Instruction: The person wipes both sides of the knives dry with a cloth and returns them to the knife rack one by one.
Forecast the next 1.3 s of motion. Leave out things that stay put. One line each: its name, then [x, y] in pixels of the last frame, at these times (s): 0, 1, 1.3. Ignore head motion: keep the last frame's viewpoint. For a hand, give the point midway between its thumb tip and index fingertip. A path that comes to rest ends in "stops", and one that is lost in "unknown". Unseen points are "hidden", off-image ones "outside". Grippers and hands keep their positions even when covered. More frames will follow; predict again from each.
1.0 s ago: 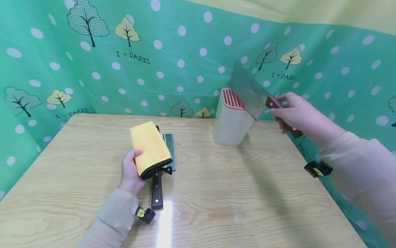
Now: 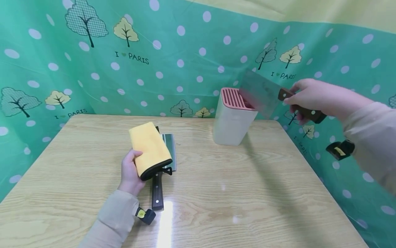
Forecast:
cleaver with brown wooden handle: [272, 94] [277, 78] [275, 76]
right hand: [285, 100] [293, 73] [290, 68]

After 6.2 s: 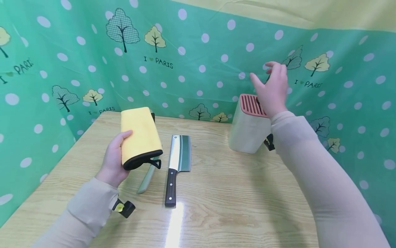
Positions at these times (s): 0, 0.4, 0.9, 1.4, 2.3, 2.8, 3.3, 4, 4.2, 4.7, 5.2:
cleaver with black handle: [178, 161] [178, 161] [178, 161] [178, 161] [178, 161] [178, 161] [177, 161] [179, 160] [179, 159] [183, 156] [185, 155]
right hand: [258, 66] [236, 76] [211, 96] [187, 126] [166, 182] [165, 189] [168, 186] [169, 185] [170, 184] [177, 176] [180, 174]

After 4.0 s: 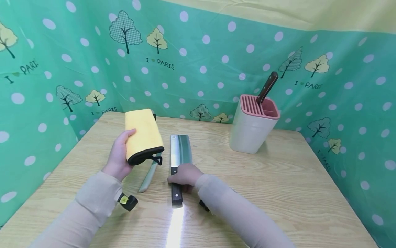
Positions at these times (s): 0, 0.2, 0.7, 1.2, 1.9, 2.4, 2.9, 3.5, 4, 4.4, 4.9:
cleaver with black handle: [180, 158] [180, 158] [184, 155] [186, 154] [192, 140] [192, 134] [189, 133] [192, 127] [196, 126] [196, 128] [197, 130]
yellow cloth with black trim: [144, 136] [143, 136] [142, 137] [143, 139] [154, 141] [160, 142] [166, 144] stops
left hand: [132, 127] [132, 127] [131, 129] [132, 131] [147, 140] [155, 142] [160, 146] [161, 147] [162, 143] [162, 139] [165, 139]
right hand: [170, 185] [171, 183] [178, 175] [181, 173] [190, 164] [193, 161] [194, 162] [199, 156] [204, 152] stops

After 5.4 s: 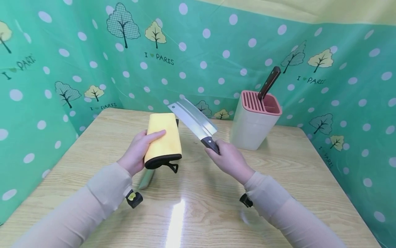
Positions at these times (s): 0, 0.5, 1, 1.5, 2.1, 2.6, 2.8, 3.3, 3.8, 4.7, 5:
cleaver with black handle: [199, 128] [198, 130] [197, 133] [197, 138] [195, 141] [194, 141] [194, 142] [193, 141] [192, 141] [193, 145] [193, 145]
yellow cloth with black trim: [163, 139] [166, 132] [171, 128] [181, 129] [192, 132] [194, 135] [194, 135] [193, 135] [190, 134] [185, 131] [183, 130]
left hand: [161, 131] [164, 124] [171, 120] [180, 119] [193, 120] [197, 124] [197, 125] [197, 125] [194, 123] [187, 120] [185, 120]
right hand: [207, 152] [207, 155] [206, 157] [205, 160] [203, 162] [203, 163] [203, 163] [204, 163] [204, 164] stops

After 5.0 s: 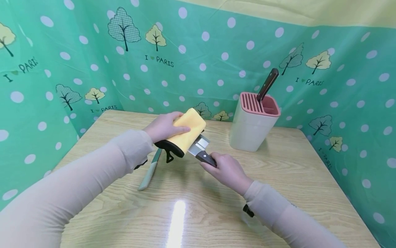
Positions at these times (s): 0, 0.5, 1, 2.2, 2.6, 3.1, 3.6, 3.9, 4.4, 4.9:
yellow cloth with black trim: [183, 132] [180, 131] [177, 130] [168, 126] [165, 125] [163, 123] [165, 125] [168, 125] [170, 127] [173, 128]
left hand: [184, 121] [181, 121] [177, 120] [167, 116] [164, 115] [161, 114] [163, 117] [166, 118] [169, 119] [171, 120]

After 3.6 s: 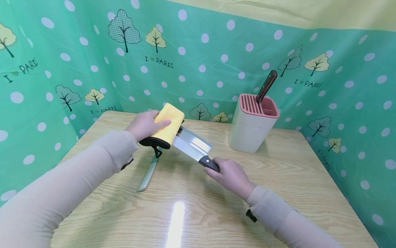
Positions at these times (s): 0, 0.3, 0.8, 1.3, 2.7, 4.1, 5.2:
yellow cloth with black trim: [165, 125] [168, 126] [170, 128] [172, 129] [177, 132] [185, 137] [194, 142]
left hand: [162, 118] [166, 119] [168, 120] [170, 121] [175, 124] [186, 127] [193, 134]

